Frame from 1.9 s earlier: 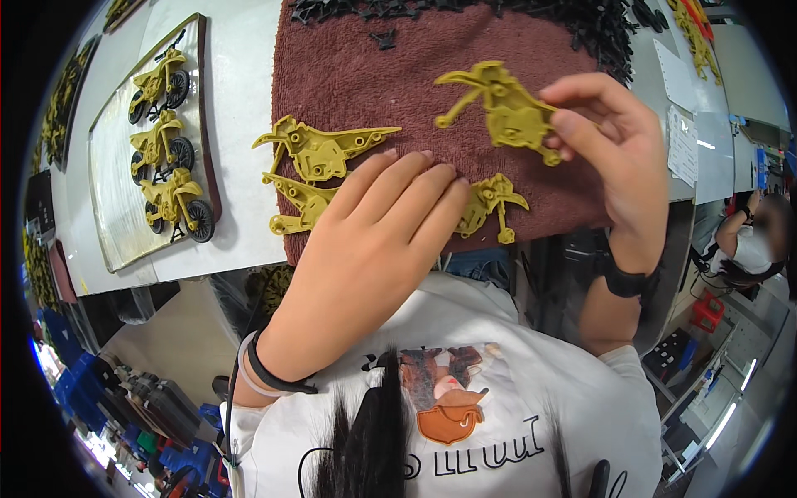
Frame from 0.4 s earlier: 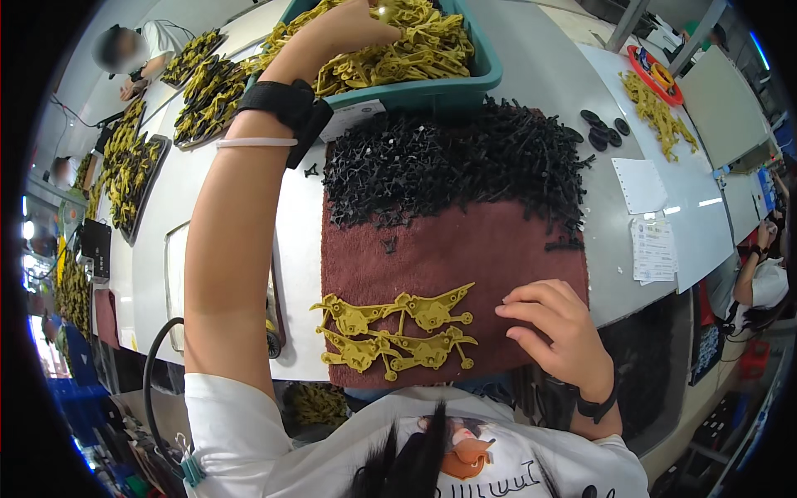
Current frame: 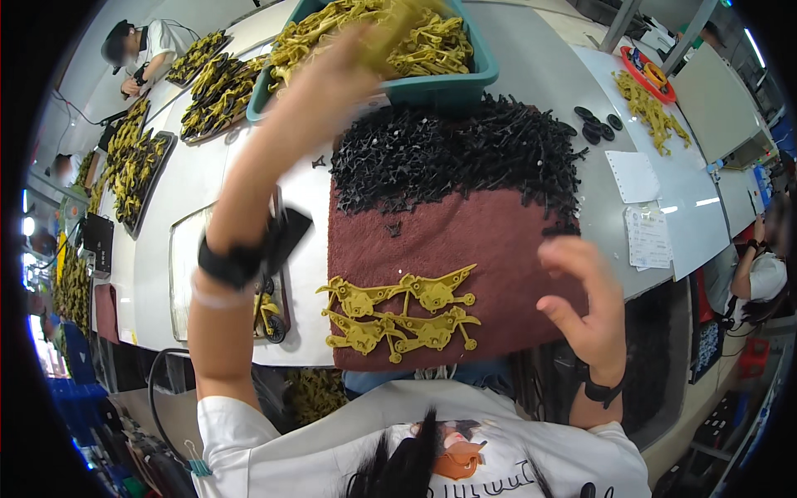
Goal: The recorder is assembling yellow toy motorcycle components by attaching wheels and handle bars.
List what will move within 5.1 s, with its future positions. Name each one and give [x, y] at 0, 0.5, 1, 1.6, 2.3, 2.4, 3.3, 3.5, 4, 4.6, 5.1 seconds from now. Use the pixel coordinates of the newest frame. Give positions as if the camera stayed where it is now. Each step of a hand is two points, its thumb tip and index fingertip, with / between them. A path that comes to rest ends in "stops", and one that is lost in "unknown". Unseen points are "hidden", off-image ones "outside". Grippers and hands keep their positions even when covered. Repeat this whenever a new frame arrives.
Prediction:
yellow motorcycle body half with swingarm: [392, 35] [479, 374] [475, 405] [534, 284] [523, 312] [518, 316] stops
yellow motorcycle body half: [384, 30] [473, 364] [462, 402] [387, 367] [401, 330] [418, 329] [499, 270] stops
yellow motorcycle body half: hidden hidden hidden hidden hidden hidden hidden hidden [499, 281] [487, 392] [539, 392]
yellow motorcycle body half with swingarm: hidden hidden hidden hidden hidden hidden hidden hidden [488, 301] [476, 407] [418, 373]
left hand: [383, 74]/[377, 36] [454, 380]/[467, 340] [478, 457]/[472, 401] [382, 395]/[383, 370] [400, 344]/[394, 316] [416, 344]/[412, 316] [408, 69]/[389, 42] [388, 55]/[379, 40] [490, 323]/[483, 257] [508, 449]/[477, 397] [422, 354]/[437, 367]
right hand: [531, 306]/[541, 259] [466, 403]/[487, 354] [466, 437]/[466, 416] [570, 277]/[568, 261] [547, 331]/[551, 314] [546, 336]/[552, 318] [520, 269]/[520, 249] [559, 269]/[558, 249] [494, 384]/[523, 292] [497, 422]/[502, 405] [570, 393]/[575, 389]

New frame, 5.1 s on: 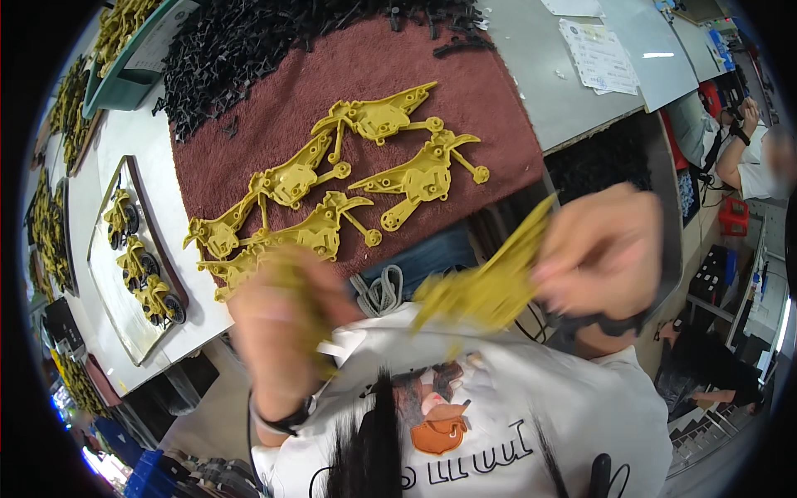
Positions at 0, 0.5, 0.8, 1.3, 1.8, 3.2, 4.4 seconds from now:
yellow motorcycle body half: [491, 291] [490, 83] [479, 84] stops
yellow motorcycle body half with swingarm: [299, 305] [277, 263] [425, 216] [525, 137] [499, 133] stops
left hand: [270, 281]/[327, 285] [276, 323]/[254, 293] [384, 252]/[388, 254] [446, 181]/[409, 99] [430, 190]/[374, 98] [310, 286]/[317, 283] [313, 283]/[317, 279]
right hand: [543, 283]/[549, 275] [530, 95]/[519, 83] [486, 195]/[468, 132] [541, 130]/[543, 104] [567, 106]/[567, 68] outside outside

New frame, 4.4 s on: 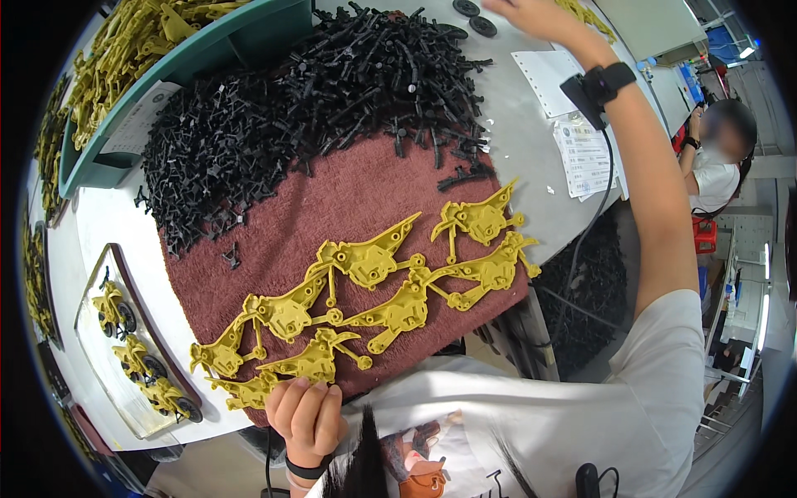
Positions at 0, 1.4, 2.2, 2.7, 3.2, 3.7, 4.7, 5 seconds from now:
yellow motorcycle body half with swingarm: [403, 309] [403, 309] [403, 309] [403, 309] [403, 309] [403, 309] [394, 303] [384, 315]
bunch of black toy wheels: [479, 19] [474, 24] [545, 33] [525, 63] [584, 150] [554, 265] [478, 300] [480, 304]
right hand: [484, 14]/[492, 4] [463, 38]/[470, 24] [535, 18]/[535, 15] [501, 78]/[507, 52] [556, 180]/[558, 140] [523, 289]/[540, 250] [451, 331]/[454, 288] [457, 326]/[462, 287]

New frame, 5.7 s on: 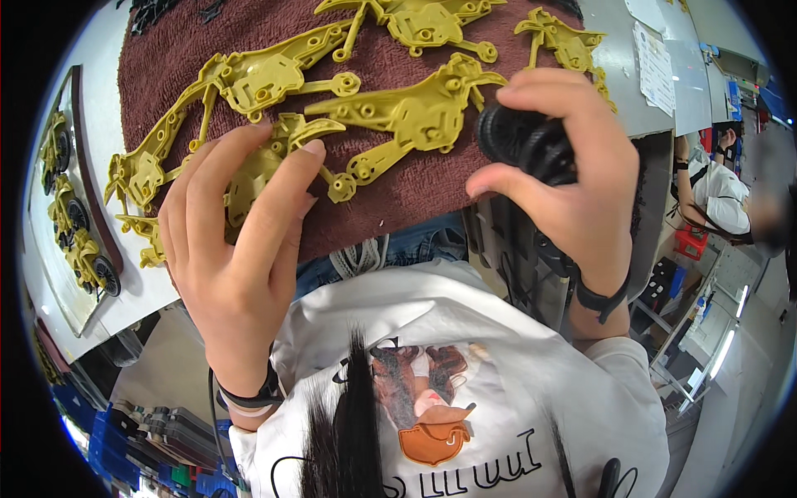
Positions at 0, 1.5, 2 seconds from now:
yellow motorcycle body half with swingarm: [264, 169] [239, 192] [234, 197]
bunch of black toy wheels: [529, 144] [364, 193] [365, 191]
left hand: [277, 195]/[293, 152] [240, 249]/[226, 213] [257, 262]/[232, 213]
right hand: [473, 180]/[511, 99] [319, 253]/[289, 133] [320, 249]/[326, 146]

